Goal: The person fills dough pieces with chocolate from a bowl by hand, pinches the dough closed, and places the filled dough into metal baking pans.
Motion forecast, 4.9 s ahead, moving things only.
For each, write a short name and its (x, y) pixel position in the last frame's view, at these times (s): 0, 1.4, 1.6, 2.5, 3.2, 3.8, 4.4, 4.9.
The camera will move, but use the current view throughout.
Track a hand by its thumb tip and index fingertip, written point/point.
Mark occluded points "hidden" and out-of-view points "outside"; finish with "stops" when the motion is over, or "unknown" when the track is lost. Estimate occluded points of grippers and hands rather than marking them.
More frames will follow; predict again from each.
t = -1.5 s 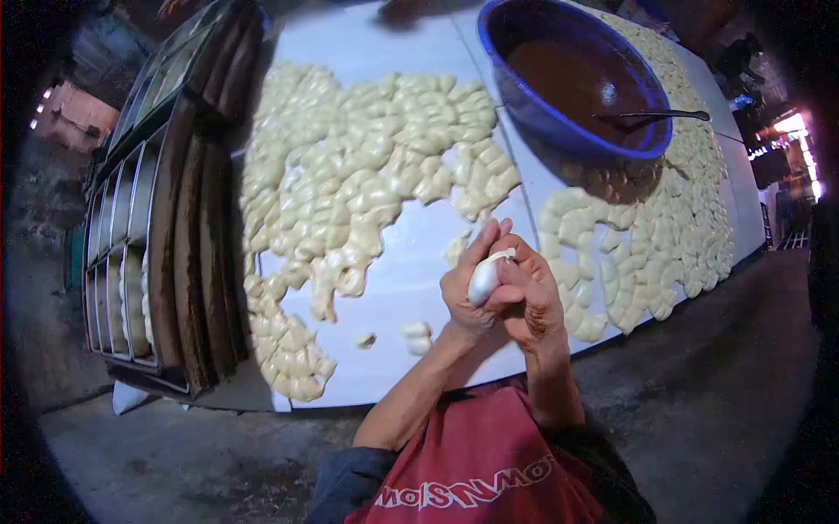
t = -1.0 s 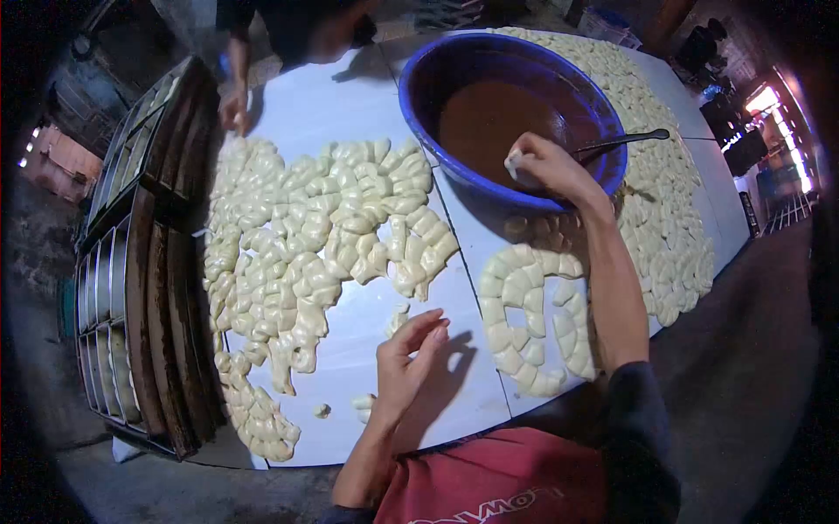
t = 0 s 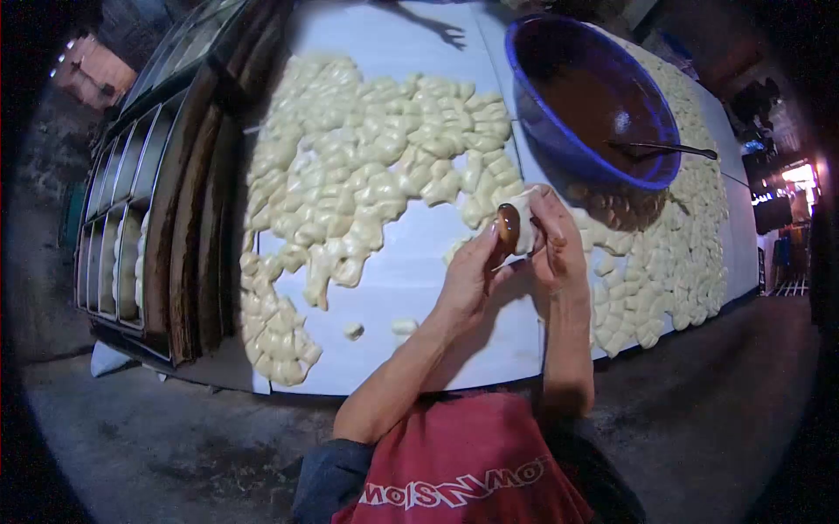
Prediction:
pale dough piece: (515, 225) (436, 291) (427, 299) (426, 337) stops
pale dough piece: (454, 252) (454, 252) (454, 252) (454, 252) (384, 304) (367, 319) (383, 296) (419, 295)
left hand: (488, 226)/(508, 227) (434, 301)/(438, 278) (420, 292)/(425, 286) (402, 361)/(392, 308) (355, 332)/(351, 319) (345, 332)/(338, 314) (380, 377)/(343, 300) (391, 312)/(378, 277)
right hand: (537, 190)/(528, 189) (443, 274)/(453, 277) (430, 286)/(434, 276) (449, 284)/(461, 257) (355, 323)/(364, 308) (346, 330)/(351, 321) (380, 302)/(375, 284) (411, 295)/(414, 281)

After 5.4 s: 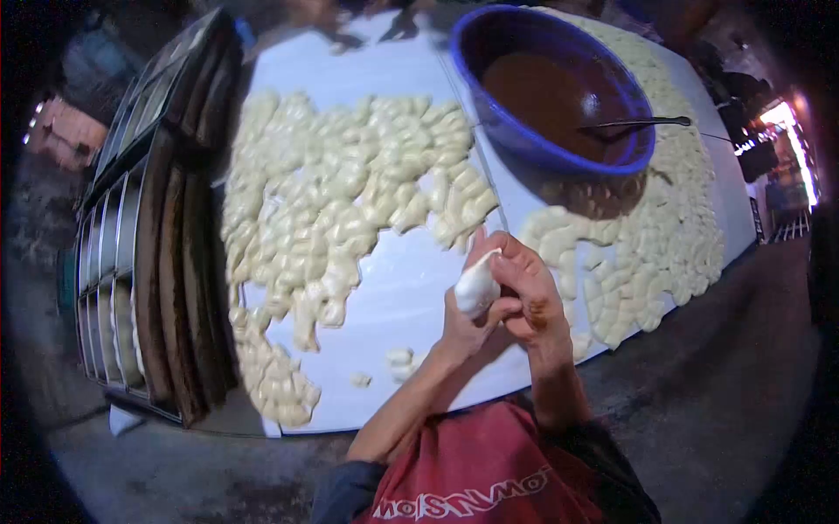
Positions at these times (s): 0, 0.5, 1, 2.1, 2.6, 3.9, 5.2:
pale dough piece: (476, 287) (541, 140) (566, 136) (396, 295) (407, 302) (408, 370) hidden
left hand: (517, 307)/(486, 249) (466, 293)/(460, 265) (491, 279)/(488, 256) (392, 284)/(395, 275) (403, 302)/(409, 290) (405, 386)/(398, 350) (321, 312)/(314, 301)
right hand: (494, 260)/(484, 254) (540, 148)/(536, 144) (565, 105)/(562, 112) (400, 307)/(399, 284) (417, 318)/(413, 299) (424, 363)/(419, 348) (331, 311)/(335, 298)

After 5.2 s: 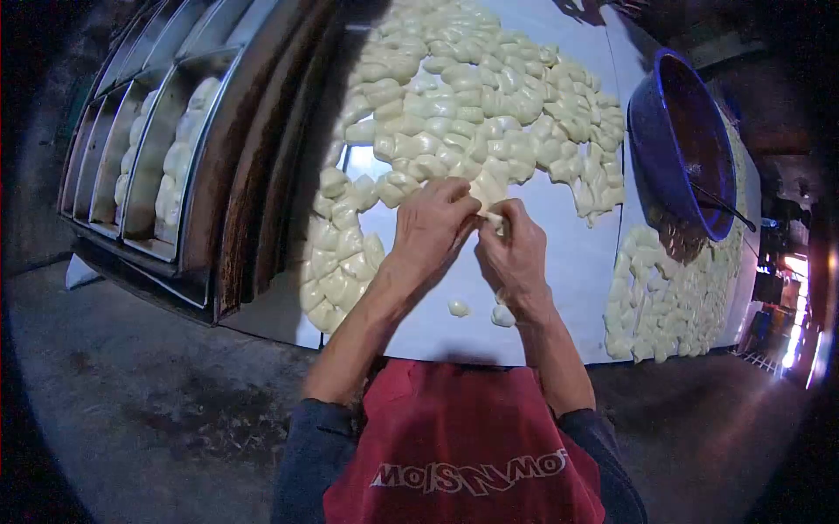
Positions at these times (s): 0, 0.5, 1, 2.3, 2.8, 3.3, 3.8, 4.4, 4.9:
pale dough piece: (492, 216) (498, 221) (540, 274) (705, 189) (689, 180) (644, 239) (584, 235) (590, 278) (572, 304)
left hand: (472, 221)/(473, 206) (474, 228)/(476, 209) (481, 236)/(485, 222) (636, 271)/(633, 253) (630, 263)/(622, 248) (631, 232)/(631, 231) (586, 241)/(578, 226) (585, 272)/(589, 261) (570, 294)/(568, 286)
right hand: (484, 225)/(495, 213) (490, 225)/(498, 221) (536, 274)/(535, 261) (711, 178)/(706, 178) (688, 176)/(683, 179) (668, 231)/(658, 220) (587, 251)/(590, 235) (594, 279)/(606, 270) (574, 315)/(584, 302)

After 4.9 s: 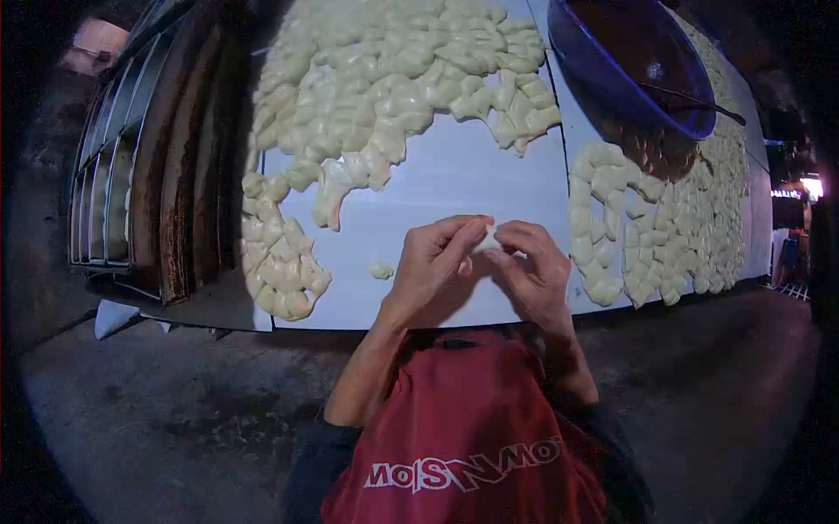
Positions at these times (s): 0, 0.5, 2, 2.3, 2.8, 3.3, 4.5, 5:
pale dough piece: (488, 240) (484, 261) hidden hidden hidden hidden hidden (486, 264)
pale dough piece: hidden hidden (376, 206) (389, 231) (429, 212) (571, 194) (644, 73) (497, 160)
left hand: (478, 228)/(485, 222) (462, 253)/(459, 239) (362, 222)/(360, 197) (368, 232)/(372, 208) (431, 234)/(421, 195) (592, 220)/(562, 130) (593, 147)/(585, 138) (466, 156)/(473, 154)
right hand: (492, 253)/(499, 235) (499, 262)/(505, 250) (367, 212)/(373, 198) (370, 240)/(374, 231) (436, 213)/(433, 196) (564, 195)/(564, 173) (649, 44)/(642, 50) (500, 186)/(500, 148)

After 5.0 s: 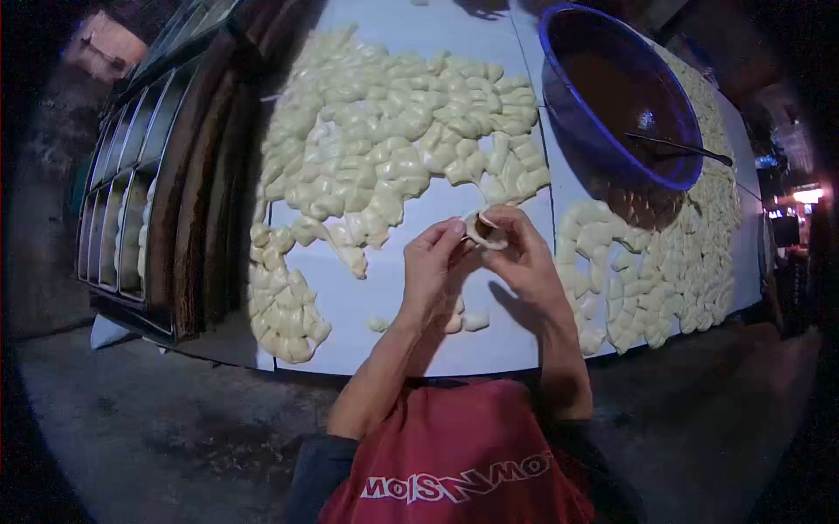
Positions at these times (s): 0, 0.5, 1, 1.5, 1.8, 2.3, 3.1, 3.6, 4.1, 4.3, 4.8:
pale dough piece: (485, 229) (447, 261) (458, 265) (462, 295) (472, 306) hidden hidden hidden hidden hidden hidden
pale dough piece: hidden hidden hidden hidden hidden hidden (374, 257) (375, 250) (429, 271) (420, 269) (524, 252)
left hand: (457, 224)/(464, 221) (437, 239)/(444, 234) (448, 263)/(457, 252) (458, 281)/(459, 265) (452, 342)/(457, 286) (411, 332)/(401, 290) (347, 267)/(345, 257) (364, 267)/(361, 238) (376, 294)/(360, 241) (429, 298)/(418, 247) (539, 264)/(504, 189)
right hand: (486, 254)/(488, 219) (445, 263)/(441, 251) (458, 265)/(467, 253) (475, 305)/(475, 284) (486, 315)/(483, 292) (446, 310)/(459, 278) (358, 265)/(383, 249) (361, 255)/(365, 248) (442, 285)/(431, 247) (429, 271)/(426, 250) (524, 255)/(524, 237)

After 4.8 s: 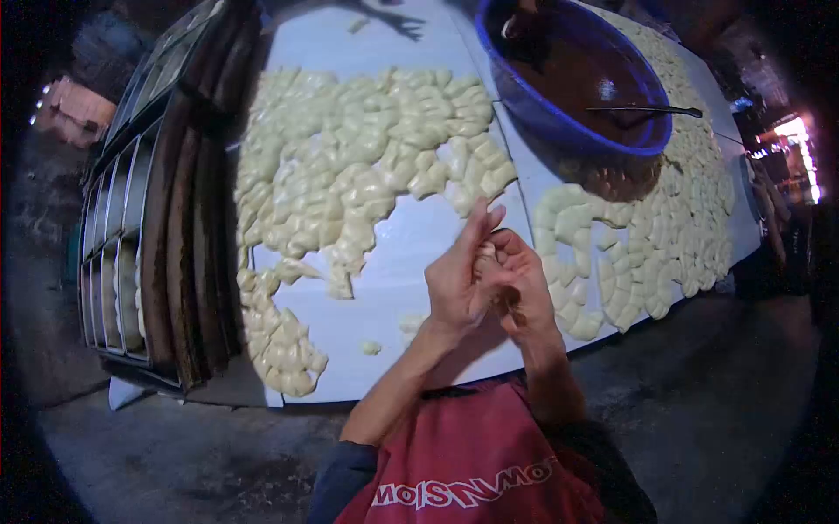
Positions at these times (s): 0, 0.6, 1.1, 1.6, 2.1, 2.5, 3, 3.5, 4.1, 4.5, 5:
pale dough piece: (486, 257) (573, 117) (592, 106) (480, 233) (449, 261) (457, 263) (479, 287) (495, 310) hidden hidden hidden
pale dough piece: hidden hidden hidden hidden hidden hidden hidden (338, 289) (331, 283) (342, 273) (345, 259)
left hand: (503, 266)/(456, 198) (517, 244)/(505, 221) (534, 241)/(528, 221) (459, 234)/(467, 230) (442, 250)/(443, 241) (457, 268)/(456, 254) (479, 294)/(485, 273) (451, 297)/(447, 275) (344, 289)/(325, 278) (314, 300)/(302, 272) (347, 277)/(340, 256)
right hand: (487, 260)/(486, 241) (573, 123)/(571, 121) (585, 87)/(582, 90) (498, 240)/(488, 217) (452, 256)/(444, 246) (462, 280)/(463, 263) (486, 271)/(487, 271) (503, 318)/(501, 306) (391, 313)/(390, 290) (351, 283)/(351, 274) (344, 269)/(348, 261)

